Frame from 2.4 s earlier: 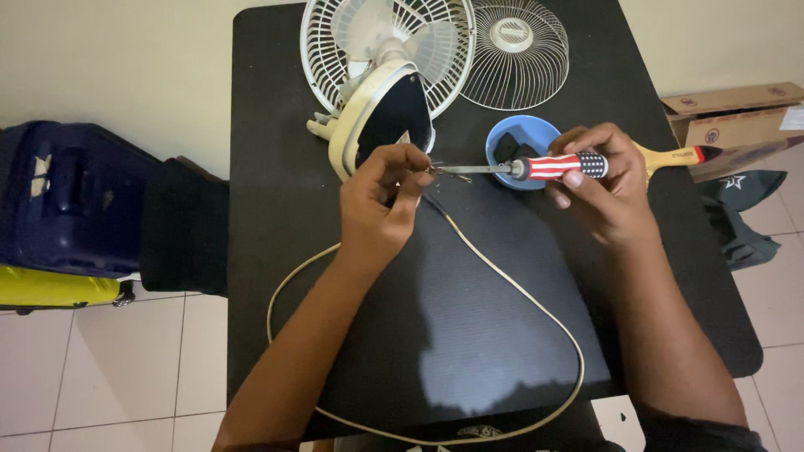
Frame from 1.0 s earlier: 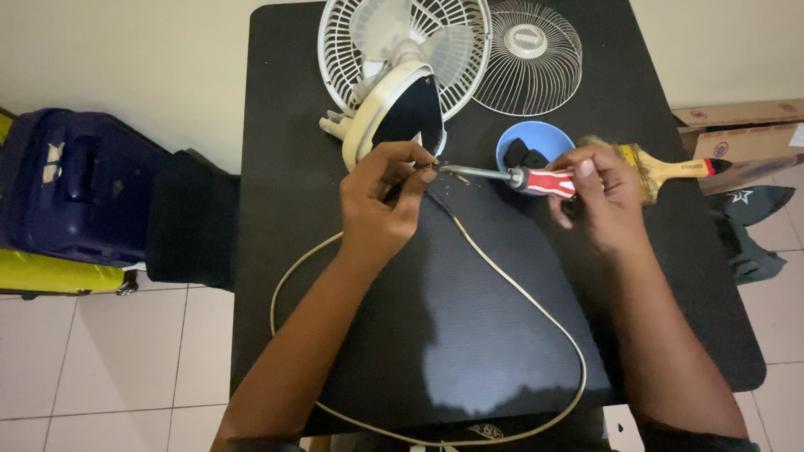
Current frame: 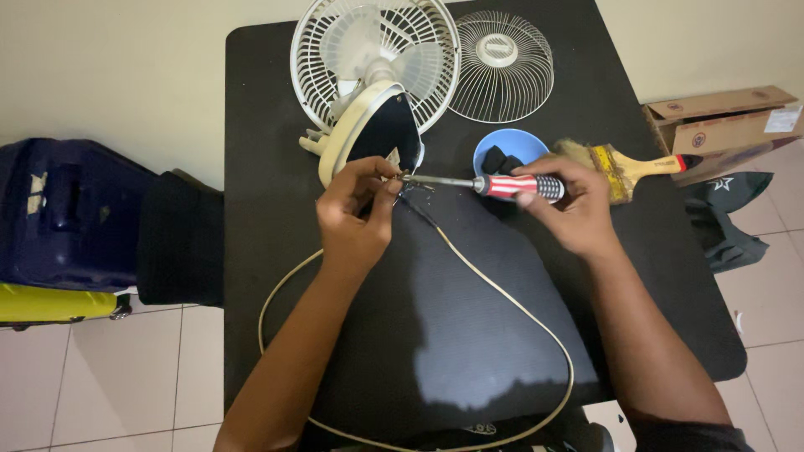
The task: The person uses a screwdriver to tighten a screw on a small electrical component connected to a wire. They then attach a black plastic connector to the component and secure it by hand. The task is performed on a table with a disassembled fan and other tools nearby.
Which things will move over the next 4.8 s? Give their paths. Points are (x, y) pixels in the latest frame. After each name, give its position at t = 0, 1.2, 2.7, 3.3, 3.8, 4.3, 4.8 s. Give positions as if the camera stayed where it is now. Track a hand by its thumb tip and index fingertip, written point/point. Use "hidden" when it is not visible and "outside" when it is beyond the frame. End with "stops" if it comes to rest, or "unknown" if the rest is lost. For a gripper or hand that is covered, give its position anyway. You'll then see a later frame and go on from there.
metal-pronged plug insert on a white cord: (404, 182) (409, 190) (403, 184) (404, 188) (411, 186) (417, 187) (416, 194)

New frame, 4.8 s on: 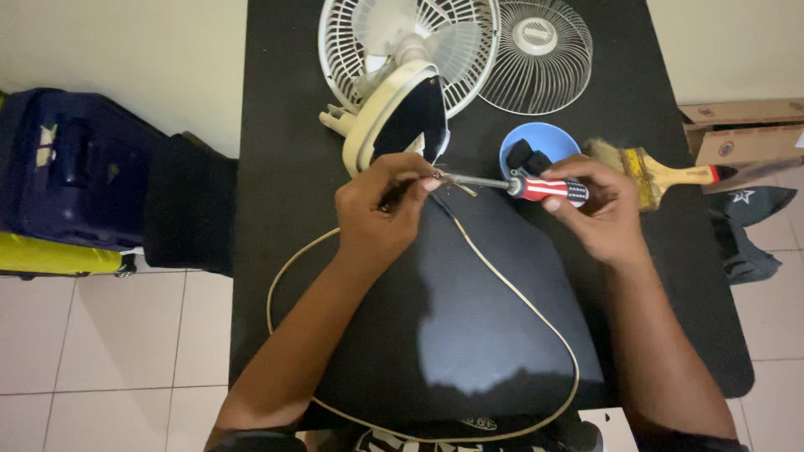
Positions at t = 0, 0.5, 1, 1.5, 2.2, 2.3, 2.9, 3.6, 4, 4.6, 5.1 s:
right hand: (543, 202)/(548, 178) (555, 190)/(565, 169) (554, 192)/(563, 170) (554, 192)/(562, 171) (561, 188)/(569, 168) (560, 188)/(569, 167) (565, 189)/(568, 173) (574, 179)/(563, 179) (567, 182)/(561, 170) (571, 180)/(553, 177) (555, 182)/(544, 175)

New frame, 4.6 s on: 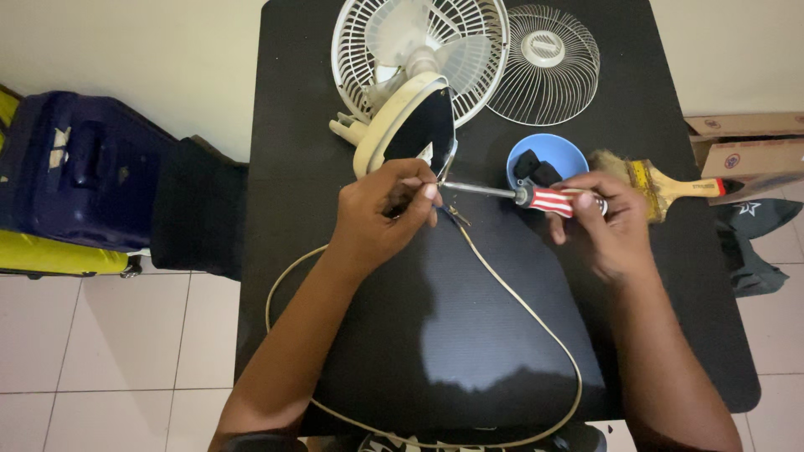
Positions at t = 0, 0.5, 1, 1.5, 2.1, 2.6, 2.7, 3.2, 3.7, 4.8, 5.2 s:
right hand: (577, 194)/(559, 191) (561, 196)/(549, 188) (559, 195)/(546, 192) (557, 198)/(548, 191) (571, 187)/(546, 202) (567, 196)/(555, 197) (576, 185)/(555, 198) (565, 201)/(551, 200) (559, 202)/(556, 190) (554, 202)/(558, 188) (560, 206)/(563, 183)

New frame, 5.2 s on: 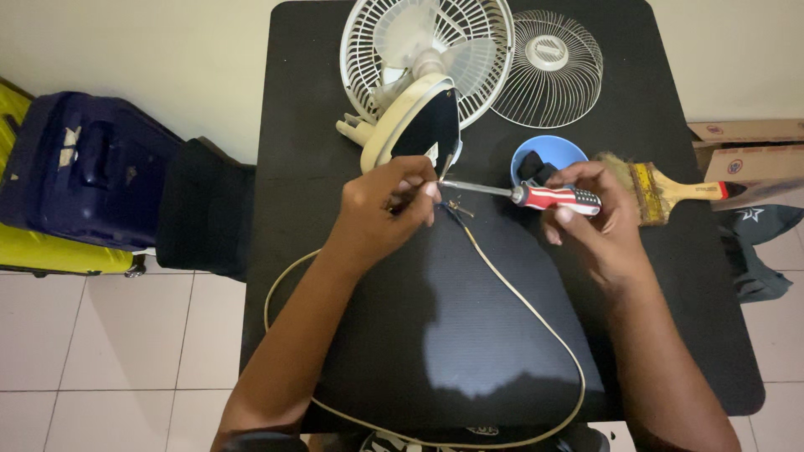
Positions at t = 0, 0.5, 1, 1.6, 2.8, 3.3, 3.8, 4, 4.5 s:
right hand: (561, 207)/(564, 184) (577, 182)/(549, 198) (568, 187)/(551, 192) (580, 185)/(556, 196) (579, 181)/(553, 195) (582, 190)/(568, 193) (563, 206)/(570, 188) (564, 209)/(578, 188) (563, 213)/(582, 193)

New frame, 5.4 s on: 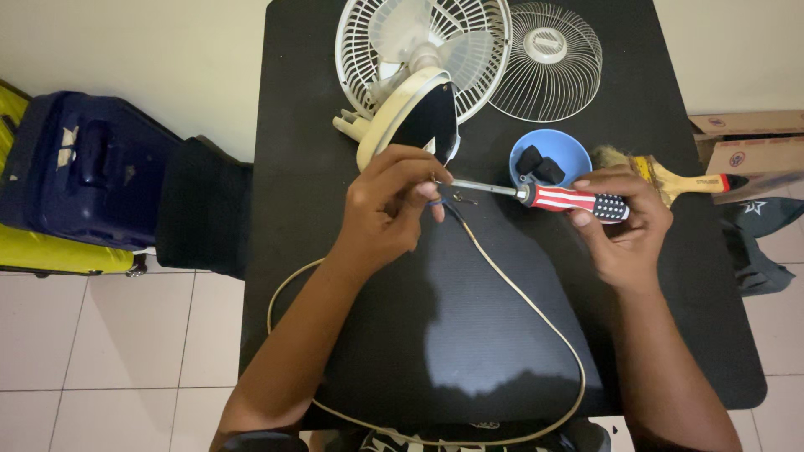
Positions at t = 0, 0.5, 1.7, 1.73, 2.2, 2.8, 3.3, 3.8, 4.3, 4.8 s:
screwdriver with stars-and-stripes handle: (540, 196) (540, 200) (540, 199) (540, 199) (538, 199) (527, 201) (526, 205) (515, 204) (516, 208) (512, 217)
metal-pronged plug insert on a white cord: (440, 190) (436, 190) (435, 193) (436, 193) (432, 192) (428, 191) (424, 193) (419, 190) (419, 191) (414, 195)
left hand: (433, 179)/(447, 177) (423, 174)/(435, 166) (428, 173)/(433, 167) (427, 173)/(434, 167) (429, 170)/(434, 165) (427, 171)/(428, 171) (422, 173)/(427, 175) (414, 168)/(419, 169) (417, 172)/(422, 175) (412, 175)/(419, 177)
right hand: (572, 208)/(585, 195) (574, 211)/(588, 198) (574, 211)/(590, 199) (573, 211)/(590, 197) (561, 218)/(587, 200) (549, 222)/(573, 213) (564, 214)/(580, 199) (545, 233)/(561, 202) (536, 229)/(550, 200) (542, 230)/(538, 214)

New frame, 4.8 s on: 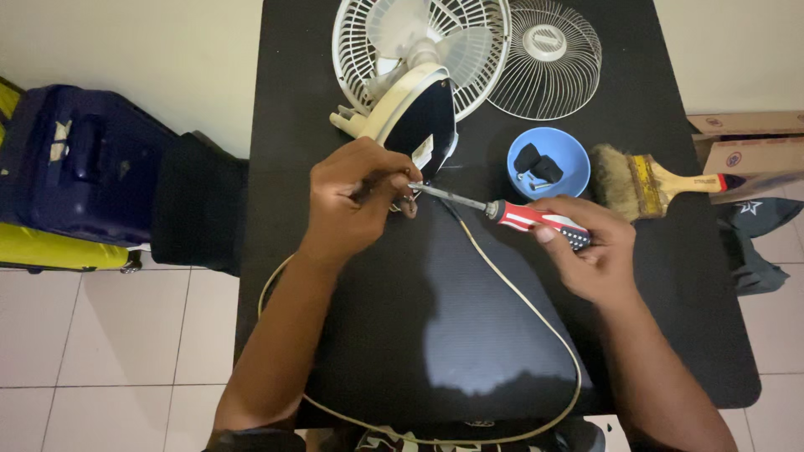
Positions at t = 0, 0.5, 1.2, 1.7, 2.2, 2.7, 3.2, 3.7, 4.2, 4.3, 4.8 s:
screwdriver with stars-and-stripes handle: (507, 213) (499, 218) (491, 222) (525, 206) (512, 186) (495, 190) (481, 196) (472, 204) stops
metal-pronged plug insert on a white cord: (408, 191) (403, 192) (403, 194) (427, 185) (459, 208) (469, 211) (466, 208) (465, 208) (462, 200) (464, 200) (468, 203)
black plastic plug cover: (545, 169) (545, 169) (545, 169) (545, 169) (545, 169) (545, 169) (545, 169) (545, 169) (528, 163) (529, 162) (507, 191)
left hand: (406, 171)/(414, 172) (399, 171)/(409, 176) (396, 173)/(411, 177) (418, 172)/(427, 166) (454, 203)/(463, 186) (458, 207)/(459, 196) (460, 208)/(462, 195) (453, 208)/(460, 193) (452, 204)/(453, 190) (454, 203)/(453, 187) (457, 201)/(461, 188)
right hand: (538, 227)/(534, 211) (537, 221)/(518, 224) (535, 209)/(506, 241) (567, 197)/(557, 221) (535, 209)/(531, 198) (500, 218)/(505, 190) (485, 238)/(493, 202) (540, 180)/(549, 173) (517, 177)/(532, 153) (518, 178)/(534, 155) (520, 202)/(502, 168)

